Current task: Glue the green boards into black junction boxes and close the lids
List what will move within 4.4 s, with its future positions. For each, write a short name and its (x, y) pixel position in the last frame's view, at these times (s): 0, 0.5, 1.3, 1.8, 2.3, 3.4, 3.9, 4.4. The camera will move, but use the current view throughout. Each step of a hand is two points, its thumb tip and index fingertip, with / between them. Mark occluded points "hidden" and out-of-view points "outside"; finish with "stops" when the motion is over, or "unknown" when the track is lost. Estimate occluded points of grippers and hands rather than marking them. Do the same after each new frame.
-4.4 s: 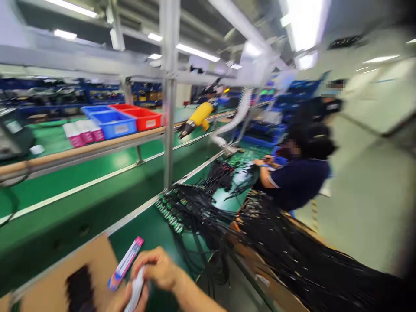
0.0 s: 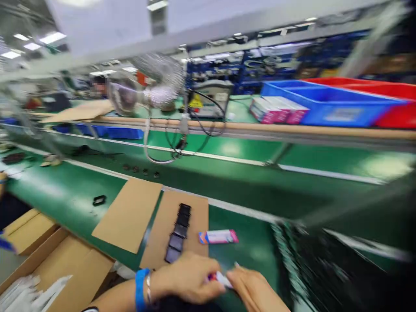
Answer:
white glue tube: (218, 278) (215, 289) (216, 291) (223, 283) (227, 293) (205, 270) (211, 268) (228, 282)
small white tube cap: (228, 283) (239, 291) (250, 299) (257, 288) (259, 300) (236, 288) (235, 286) hidden
pointed translucent glue nozzle: (237, 265) (237, 265) (237, 265) (237, 265) (237, 265) (237, 265) (243, 271) (242, 286)
left hand: (222, 290)/(216, 287) (228, 300)/(218, 305) (222, 307)/(218, 301) (216, 281)/(220, 284) (219, 280)/(223, 288) (212, 274)/(213, 276) (221, 277)/(217, 276) (233, 282)/(227, 294)
right hand: (230, 286)/(227, 292) (233, 298)/(231, 297) (231, 304)/(233, 304) (238, 291)/(236, 295) (240, 280)/outside (222, 289)/(223, 290) (239, 266)/(238, 263) (243, 287)/(232, 277)

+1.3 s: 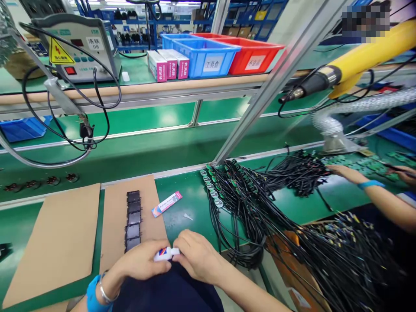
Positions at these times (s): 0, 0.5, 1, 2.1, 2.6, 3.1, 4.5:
white glue tube: (163, 255) (168, 243) (171, 249) (149, 247) (156, 240) (166, 245) (164, 248)
small white tube cap: (176, 252) (178, 241) (182, 248) (177, 239) (176, 238) hidden hidden
pointed translucent glue nozzle: (188, 217) (188, 217) (188, 217) (188, 217) (187, 215) (177, 239) (175, 229)
left hand: (170, 263)/(166, 260) (164, 245)/(167, 244) (165, 243)/(169, 247) (157, 245)/(157, 247) (163, 242)/(163, 241) (169, 242)/(170, 251) (165, 238)/(174, 249)
right hand: (174, 256)/(177, 252) (176, 244)/(178, 245) (178, 232)/(186, 259) (173, 242)/(175, 241) (183, 215)/(183, 212) (175, 242)/(168, 239) (172, 238)/(166, 231)

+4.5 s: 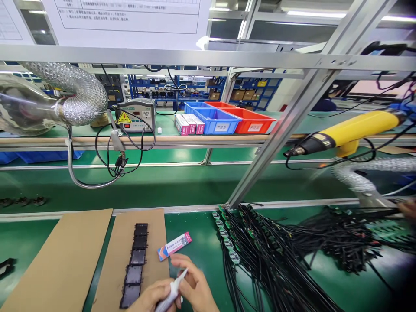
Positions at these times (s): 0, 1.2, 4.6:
white glue tube: (168, 297) (160, 311) (201, 290)
pointed translucent glue nozzle: (182, 276) (180, 279) (216, 266)
left hand: (171, 282)/(178, 303) outside (216, 291)/(216, 294)
right hand: (180, 284)/(172, 275) (180, 294)/(170, 293) (209, 276)/(200, 276)

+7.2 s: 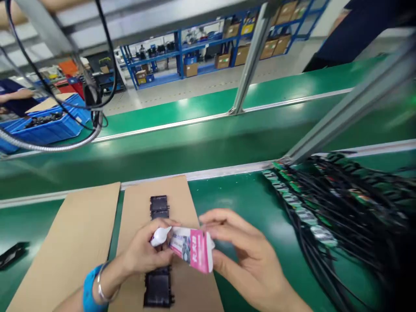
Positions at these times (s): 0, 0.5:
white glue tube: (159, 237) outside
pointed translucent glue nozzle: (166, 231) outside
pink and blue glue carton: (190, 247) (129, 304)
left hand: (174, 250)/(169, 240) outside
right hand: (207, 250)/(199, 235) outside

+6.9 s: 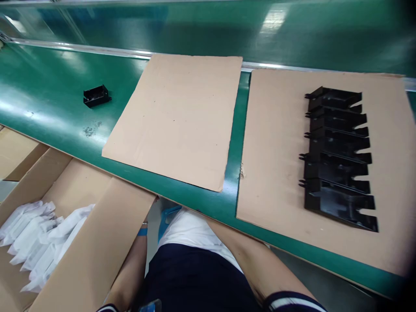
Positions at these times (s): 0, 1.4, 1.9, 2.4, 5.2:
white glue tube: hidden hidden hidden (183, 241) outside
pointed translucent glue nozzle: hidden hidden hidden (188, 240) outside

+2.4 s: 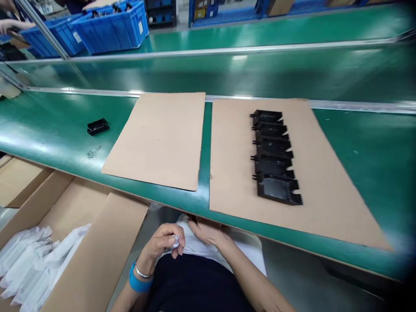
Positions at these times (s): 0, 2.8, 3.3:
white glue tube: (174, 243) (357, 125) outside
pointed translucent glue nozzle: (177, 238) (356, 96) outside
left hand: (174, 239)/(180, 245) (375, 101)/(359, 105) outside

